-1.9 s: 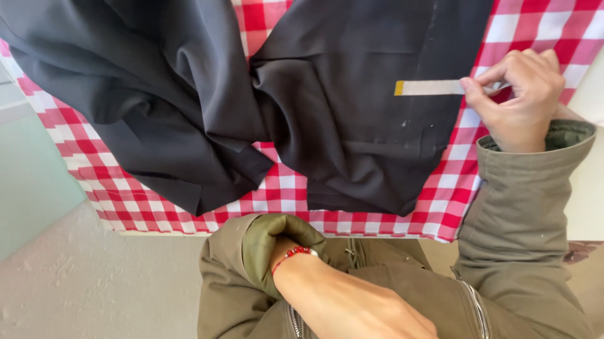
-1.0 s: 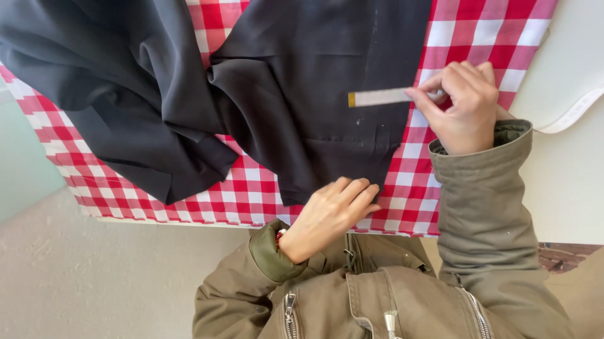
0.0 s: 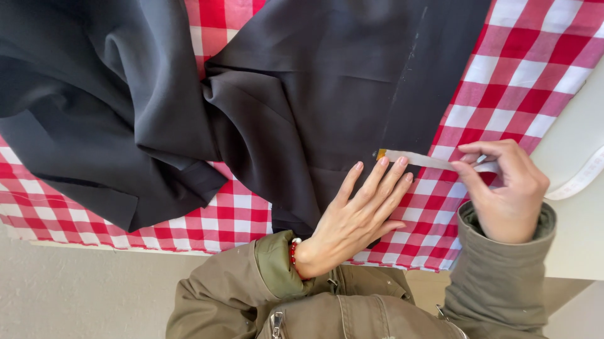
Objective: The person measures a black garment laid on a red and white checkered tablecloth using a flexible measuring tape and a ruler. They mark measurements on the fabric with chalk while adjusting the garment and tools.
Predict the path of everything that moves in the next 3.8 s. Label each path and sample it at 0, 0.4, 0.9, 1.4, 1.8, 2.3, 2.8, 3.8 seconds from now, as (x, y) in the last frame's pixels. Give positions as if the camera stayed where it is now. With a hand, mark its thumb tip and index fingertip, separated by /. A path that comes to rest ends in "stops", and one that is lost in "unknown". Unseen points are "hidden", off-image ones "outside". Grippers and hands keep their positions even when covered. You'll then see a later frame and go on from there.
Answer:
white measuring tape: (439, 163) (447, 161) (523, 187) (509, 179) (508, 178) (509, 178) (510, 177) (498, 167)
small white chalk piece: hidden (505, 142) (400, 147) (392, 148) (393, 147) (393, 150) (393, 150) hidden
right hand: (455, 158)/(470, 152) (517, 146)/(515, 135) (405, 151)/(411, 143) (403, 152)/(404, 142) (404, 155)/(402, 145) (402, 152)/(402, 146) (401, 150)/(404, 146) outside

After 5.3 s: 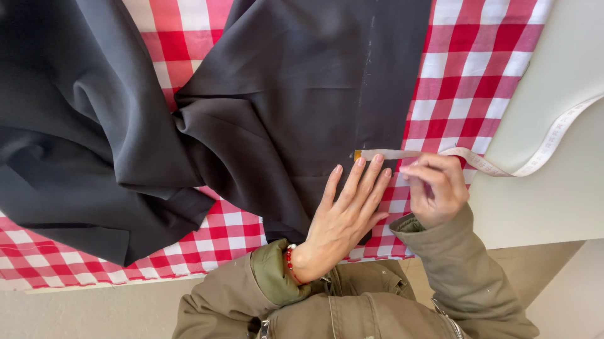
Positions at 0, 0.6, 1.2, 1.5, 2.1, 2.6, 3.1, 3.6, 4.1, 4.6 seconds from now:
white measuring tape: (467, 155) (473, 162) (476, 164) (424, 154) (401, 158) (391, 112) (396, 98) (398, 95) (365, 97) (365, 96)
small white chalk piece: (403, 170) (402, 168) (411, 167) (429, 175) (411, 164) (409, 121) (412, 103) (410, 88) (356, 75) (354, 75)
left hand: (386, 210)/(386, 168) (387, 210)/(386, 168) (389, 211)/(387, 170) (390, 212)/(389, 171) (389, 218)/(386, 172) (395, 217)/(390, 152) (383, 169)/(385, 110) (384, 166)/(380, 106) (381, 166)/(378, 112) (379, 165)/(377, 113)
right hand: (408, 167)/(408, 166) (406, 160)/(405, 157) (412, 166)/(413, 160) (436, 167)/(435, 162) (418, 165)/(415, 158) (415, 123)/(414, 114) (417, 104)/(416, 92) (417, 89)/(415, 73) (366, 75)/(368, 61) (362, 76)/(363, 61)

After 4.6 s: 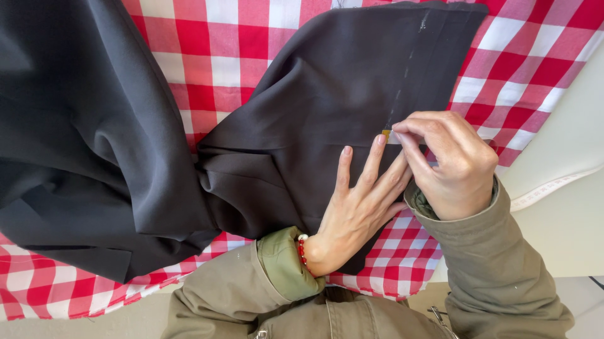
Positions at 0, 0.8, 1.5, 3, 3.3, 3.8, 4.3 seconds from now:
white measuring tape: (395, 137) (425, 139) (441, 59) (446, 55) stops
small white chalk piece: (394, 130) (437, 134) (459, 66) (406, 41) (402, 40) (407, 38) (464, 61)
left hand: (403, 204)/(407, 158) (404, 205)/(414, 153) (423, 155)/(434, 87) (417, 138)/(419, 74) (418, 139)/(418, 73) (420, 143)/(421, 74) (418, 134)/(420, 73)
right hand: (401, 130)/(406, 121) (447, 133)/(458, 126) (464, 66)/(469, 55) (410, 39)/(413, 25) (407, 39)/(412, 30) (415, 31)/(419, 26) (469, 59)/(479, 54)

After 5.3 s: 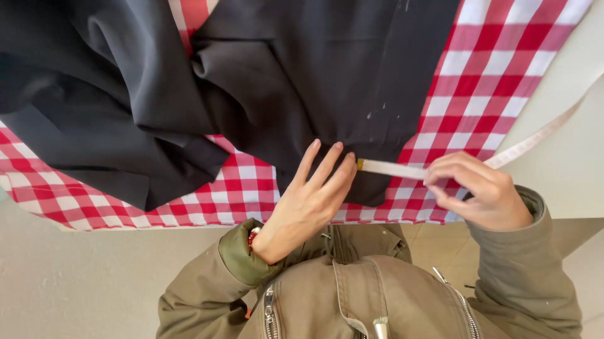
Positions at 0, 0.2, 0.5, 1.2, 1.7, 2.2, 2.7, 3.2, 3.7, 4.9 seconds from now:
white measuring tape: (411, 171) (407, 168) (403, 174) (405, 176) (393, 174) (400, 173) (400, 173) (395, 174) (391, 173) (410, 146)
small white chalk piece: (427, 183) (420, 177) (416, 183) (416, 190) (370, 171) (377, 168) (378, 167) (371, 170) (369, 171) (425, 158)
left hand: (333, 193)/(348, 162) (341, 212)/(354, 189) (355, 202)/(369, 182) (372, 207)/(373, 178) (373, 207)/(375, 178) (375, 208)/(375, 178) (375, 206)/(376, 178) (376, 207)/(376, 178) (375, 206)/(376, 180) (390, 211)/(394, 169)
right hand: (431, 192)/(429, 182) (427, 183)/(427, 172) (421, 188)/(423, 180) (419, 189)/(421, 182) (375, 169)/(377, 165) (385, 168)/(386, 164) (386, 167)/(387, 163) (376, 170)/(378, 165) (374, 169)/(375, 165) (429, 157)/(428, 146)

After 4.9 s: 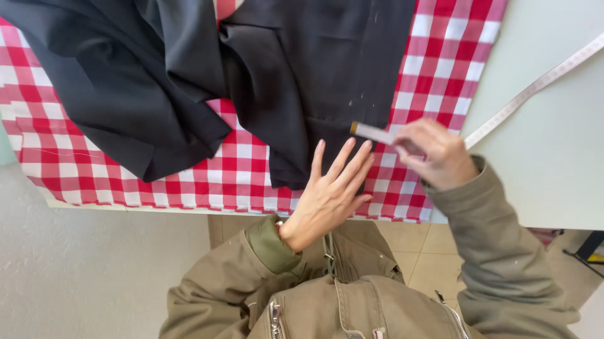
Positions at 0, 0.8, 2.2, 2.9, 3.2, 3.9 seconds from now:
white measuring tape: (382, 136) (404, 76) (415, 69) (477, 77) (477, 74) (413, 52)
small white chalk piece: (396, 148) (417, 77) (394, 60) (365, 88) (365, 85) (396, 16)
left hand: (370, 198)/(370, 154) (386, 146)/(385, 91) (388, 158)/(401, 117) (379, 193)/(399, 150) (379, 194)/(397, 150) (377, 195)/(405, 139)
right hand: (400, 148)/(397, 136) (422, 81)/(421, 64) (400, 64)/(401, 50) (372, 91)/(370, 80) (371, 90)/(369, 77) (404, 11)/(409, 5)

